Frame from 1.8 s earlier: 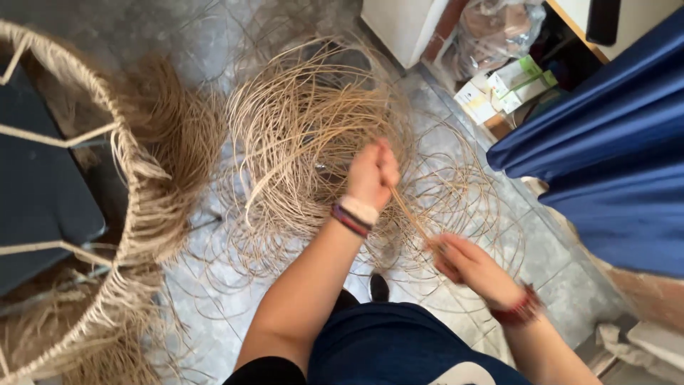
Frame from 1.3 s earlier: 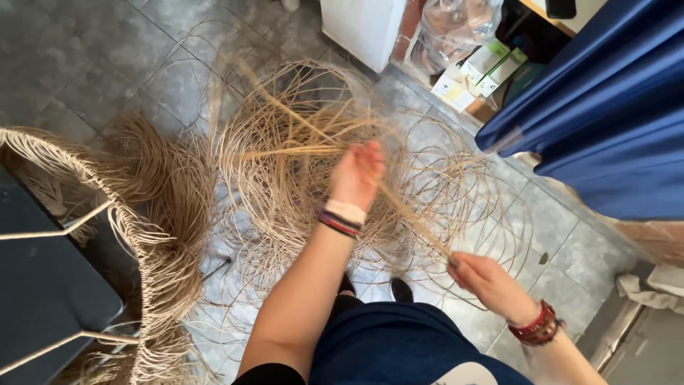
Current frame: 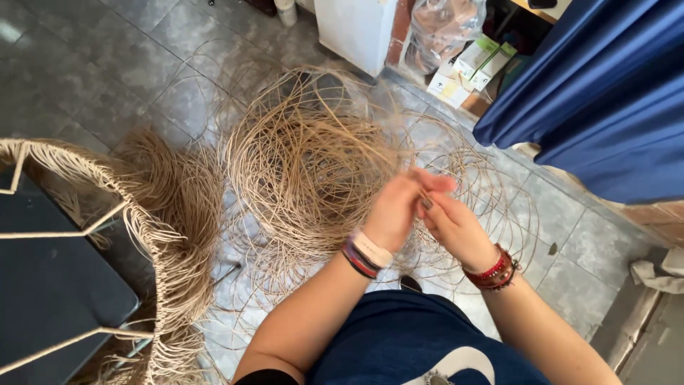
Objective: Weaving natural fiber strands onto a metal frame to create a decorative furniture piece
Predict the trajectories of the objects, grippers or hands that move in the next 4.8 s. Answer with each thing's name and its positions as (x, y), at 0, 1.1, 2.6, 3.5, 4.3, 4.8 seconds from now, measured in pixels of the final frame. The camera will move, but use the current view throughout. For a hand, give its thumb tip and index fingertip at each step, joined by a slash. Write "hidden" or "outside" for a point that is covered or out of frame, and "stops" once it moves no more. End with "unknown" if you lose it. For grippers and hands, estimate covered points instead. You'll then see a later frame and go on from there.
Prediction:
long tan fiber strand: (419, 192) (472, 217) (403, 346) outside outside outside
left hand: (426, 183)/(439, 185) (464, 278)/(472, 263) (410, 359)/(415, 324) outside outside outside
right hand: (426, 202)/(419, 219) (478, 227)/(452, 226) (406, 344)/(428, 359) outside outside outside

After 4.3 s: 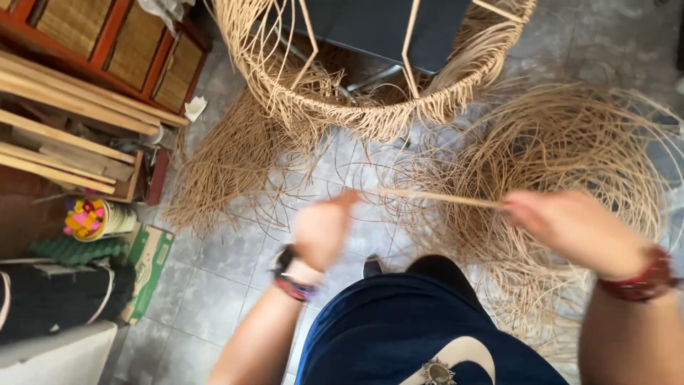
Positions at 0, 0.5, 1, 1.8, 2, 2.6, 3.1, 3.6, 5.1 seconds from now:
long tan fiber strand: (444, 198) (402, 159) (398, 91) (404, 48) (377, 25) outside outside outside outside
left hand: (345, 209)/(355, 197) (341, 184)/(339, 187) (346, 117)/(329, 133) (404, 56)/(400, 51) (334, 44)/(329, 54) outside outside (350, 14)/outside (366, 42)/(371, 40)
right hand: (513, 208)/(506, 222) (453, 153)/(436, 149) (448, 77)/(432, 75) (413, 48)/(400, 50) (427, 16)/(416, 25) (400, 6)/(391, 13) (389, 8)/(387, 13) outside (366, 1)/(370, 1)

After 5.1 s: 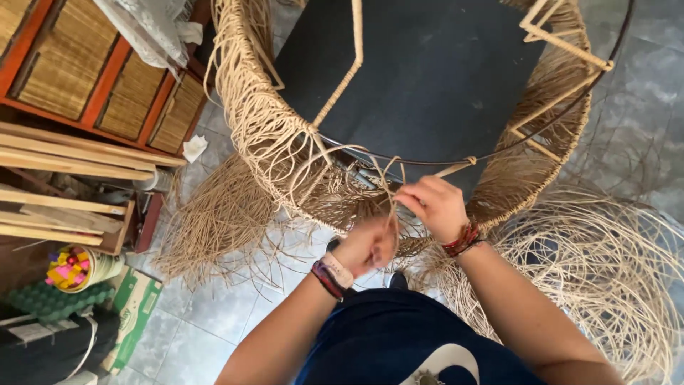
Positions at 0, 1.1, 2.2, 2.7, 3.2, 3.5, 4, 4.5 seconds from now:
long tan fiber strand: (389, 184) (391, 186) (386, 184) (382, 186) (377, 184) (374, 186) (369, 181) (377, 174)
left hand: (390, 229)/(395, 226) (413, 240)/(414, 256) (400, 233)/(409, 233) (388, 242)/(391, 254) (366, 281)/(358, 282) (371, 239)/(364, 250) (368, 217)/(370, 224) (370, 191)/(370, 189)
right hand: (395, 195)/(399, 194) (394, 194)/(393, 198) (390, 193)/(387, 197) (387, 191)/(386, 198) (382, 191)/(380, 196) (379, 191)/(376, 196) (376, 189)/(373, 196) (380, 193)/(379, 192)

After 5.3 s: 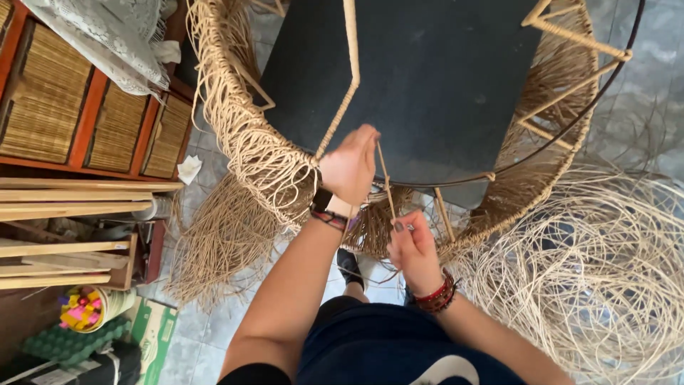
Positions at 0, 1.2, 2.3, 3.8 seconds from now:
long tan fiber strand: (387, 184) (387, 201) (454, 229) hidden
left hand: (375, 137)/(379, 138) (374, 228)/(384, 237) (454, 270)/(453, 269) outside
right hand: (399, 224)/(395, 224) (390, 193)/(390, 181) (463, 243)/(459, 221) outside

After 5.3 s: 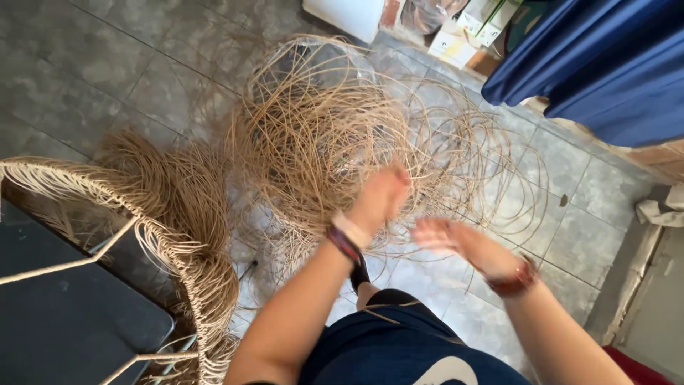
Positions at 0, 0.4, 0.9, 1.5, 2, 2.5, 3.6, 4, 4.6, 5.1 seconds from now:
long tan fiber strand: (410, 209) (410, 219) (436, 189) (464, 164) (457, 187) (465, 184) (441, 208) (405, 222) (376, 231) (395, 257)
left hand: (392, 179)/(404, 189) (411, 214)/(418, 198) (414, 220)/(426, 223) (408, 172)/(419, 164) (415, 178)/(421, 169) (420, 174)/(426, 178) (368, 166)/(384, 160) (352, 176)/(370, 173) (352, 205)/(381, 208) (400, 288)/(387, 245)
right hand: (438, 220)/(414, 238) (408, 213)/(409, 232) (442, 199)/(410, 207) (455, 240)/(445, 256) (463, 231)/(450, 247) (456, 224)/(440, 238) (440, 242)/(444, 262) (413, 240)/(415, 259) (385, 259)/(392, 277) (401, 261)/(398, 261)

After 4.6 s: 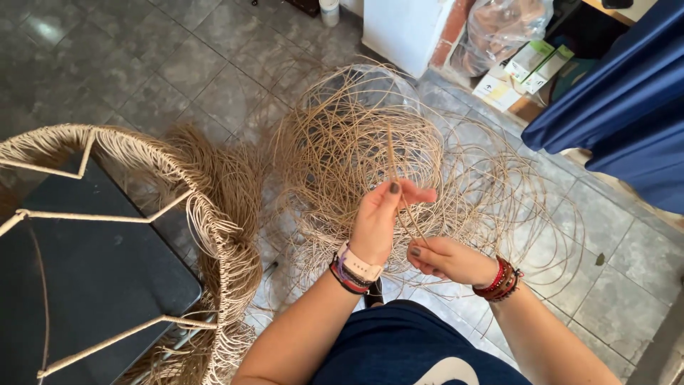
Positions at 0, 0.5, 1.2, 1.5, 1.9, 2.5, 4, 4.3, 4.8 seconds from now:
long tan fiber strand: (408, 214) (422, 242) (286, 289) (244, 338) (185, 383) outside outside outside outside
left hand: (393, 181)/(418, 188) (427, 257)/(420, 218) (272, 335)/(276, 323) outside/(188, 383) outside outside outside outside outside
right hand: (412, 247)/(416, 266) (428, 244)/(425, 246) (311, 274)/(311, 270) (265, 300)/(267, 293) (199, 343)/(206, 337) outside outside outside outside

